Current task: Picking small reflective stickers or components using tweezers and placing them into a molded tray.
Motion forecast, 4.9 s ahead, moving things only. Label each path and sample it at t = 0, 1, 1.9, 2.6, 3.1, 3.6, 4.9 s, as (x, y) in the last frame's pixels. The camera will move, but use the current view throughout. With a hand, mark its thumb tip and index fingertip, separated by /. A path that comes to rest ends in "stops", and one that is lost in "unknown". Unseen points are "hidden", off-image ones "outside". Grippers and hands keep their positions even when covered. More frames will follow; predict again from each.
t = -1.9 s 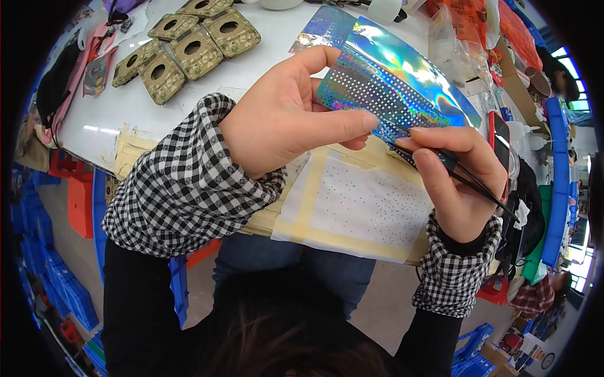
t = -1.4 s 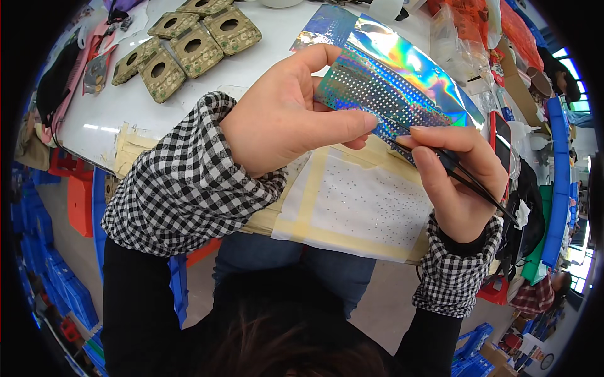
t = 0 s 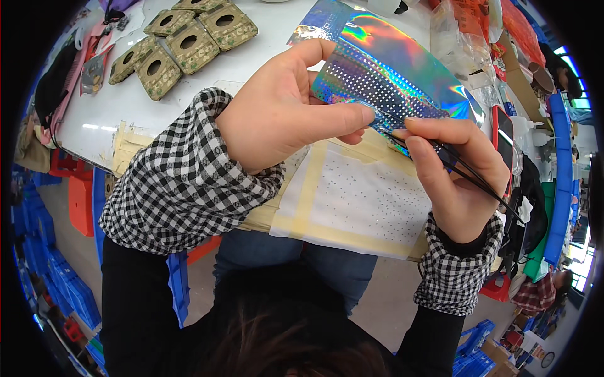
large holographic sticker sheet: (394, 80) (395, 85) (400, 83) (377, 34) (386, 34) stops
black tweezers: (457, 165) (453, 163) (458, 163) (532, 147) (537, 151) (535, 152) (450, 173)
small holographic sticker piece: hidden hidden hidden (349, 97) (353, 97) (351, 89) (393, 112)
left hand: (376, 119)/(365, 75) (376, 122)/(370, 64) (379, 117)/(370, 76) (368, 31)/(360, 23) (354, 110)/(346, 92) (351, 97)/(346, 83) (394, 101)/(389, 75)
right hand: (417, 145)/(414, 125) (416, 145)/(413, 127) (427, 145)/(421, 128) (525, 117)/(521, 99) (529, 115)/(529, 100) (523, 112)/(521, 97) (418, 148)/(433, 140)

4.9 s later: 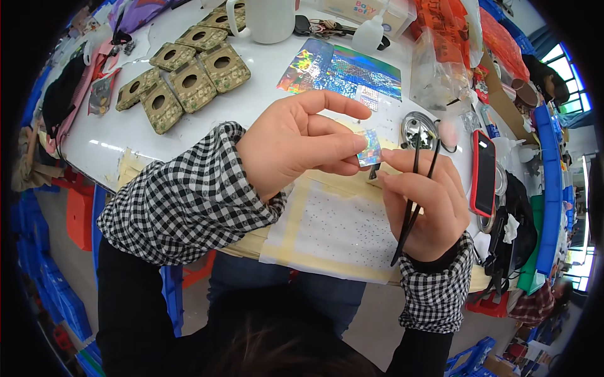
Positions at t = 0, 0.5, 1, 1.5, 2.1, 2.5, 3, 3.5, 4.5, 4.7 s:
black tweezers: (415, 203) (411, 209) (402, 196) (414, 200) (412, 201) (418, 195) (418, 196) (410, 205) (401, 194) (405, 199)
small holographic sticker piece: (369, 148) (363, 150) (370, 149) (377, 163) (369, 156) (372, 160) (371, 158) (371, 160) (352, 172) (349, 168)
left hand: (361, 143)/(362, 116) (362, 157)/(363, 113) (360, 157)/(361, 110) (360, 170)/(361, 120) (355, 152)/(360, 115) (355, 162)/(371, 125) (357, 161)/(372, 125) (363, 164)/(366, 142) (341, 152)/(343, 156) (335, 152)/(334, 149)
right hand: (386, 182)/(396, 175) (378, 178)/(398, 179) (381, 170)/(393, 167) (394, 173)/(408, 173) (380, 172)/(396, 180) (380, 175)/(399, 173) (379, 175)/(397, 172) (375, 181)/(389, 179) (371, 199)/(389, 164) (376, 193)/(386, 163)

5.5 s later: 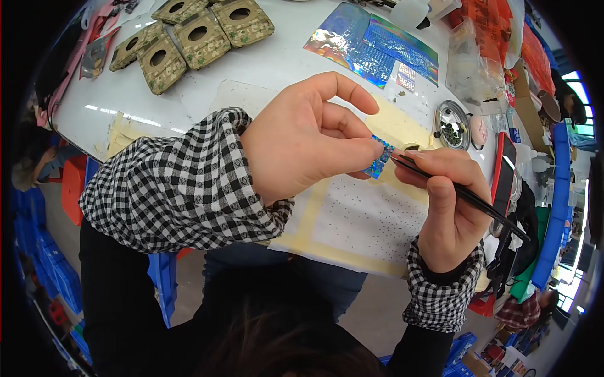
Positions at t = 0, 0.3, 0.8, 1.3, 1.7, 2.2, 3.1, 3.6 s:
left hand: (377, 149)/(372, 114) (381, 143)/(387, 126) (383, 146)/(385, 141) (383, 140)/(383, 147) (384, 141)/(383, 146) (386, 145)/(385, 146) (384, 147)/(383, 154) (386, 149)/(381, 154)
right hand: (425, 177)/(422, 160) (448, 178)/(438, 159) (444, 181)/(435, 159) (426, 177)/(427, 160) unknown

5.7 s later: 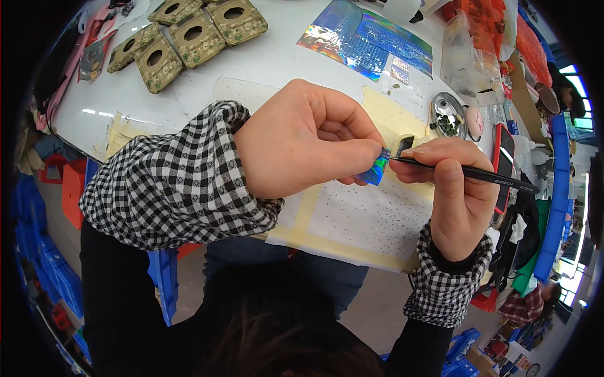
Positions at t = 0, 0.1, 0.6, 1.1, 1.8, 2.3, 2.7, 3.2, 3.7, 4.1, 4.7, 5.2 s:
black tweezers: (462, 171) (461, 172) (416, 175) (428, 185) (458, 181) (458, 182) (458, 182) (460, 177) (459, 182) (460, 176) (460, 171) (483, 177)
small holographic sticker piece: (376, 167) (374, 165) (365, 127) (367, 133) (372, 154) (371, 153) (371, 153) (372, 154) (372, 156) (372, 158) (372, 160) (362, 133)
left hand: (378, 152)/(377, 155) (376, 150)/(374, 154) (370, 111)/(367, 118) (375, 117)/(368, 124) (381, 139)/(373, 144) stops
right hand: (441, 161)/(422, 154) (439, 160)/(421, 156) (364, 184)/(367, 184) (383, 180)/(384, 178) (422, 164)/(416, 152) (421, 164)/(415, 153) (419, 163)/(415, 153) (432, 163)/(420, 153) (421, 163)/(416, 154) (437, 162)/(420, 152) (455, 161)/(423, 150) (492, 171)/(456, 143)

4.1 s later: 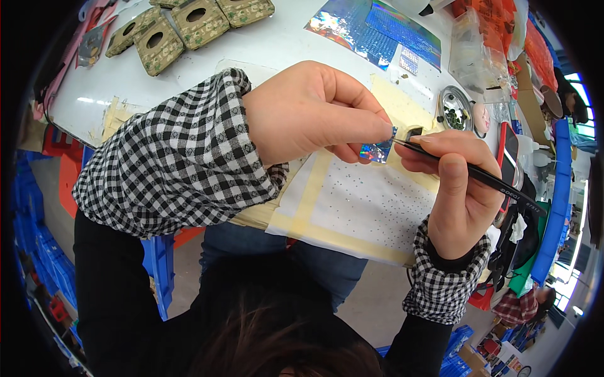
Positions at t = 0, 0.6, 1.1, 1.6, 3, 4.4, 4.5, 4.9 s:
black tweezers: (470, 170) (471, 165) (493, 173) (549, 181) (542, 178) (532, 156) (532, 160) (533, 161)
small holographic sticker piece: (379, 147) (379, 149) (368, 122) (364, 104) stops
camouflage plastic shell: (159, 44) (159, 44) (159, 44) (159, 44) (169, 57) (171, 63) stops
stack of camouflage plastic shells: hidden hidden hidden hidden hidden (143, 276) (141, 275) (123, 267)
right hand: (448, 154)/(430, 143) (467, 154)/(433, 141) (503, 167)/(467, 137) (560, 176)/(538, 133) (546, 133)/(533, 117) (531, 118)/(518, 106) stops

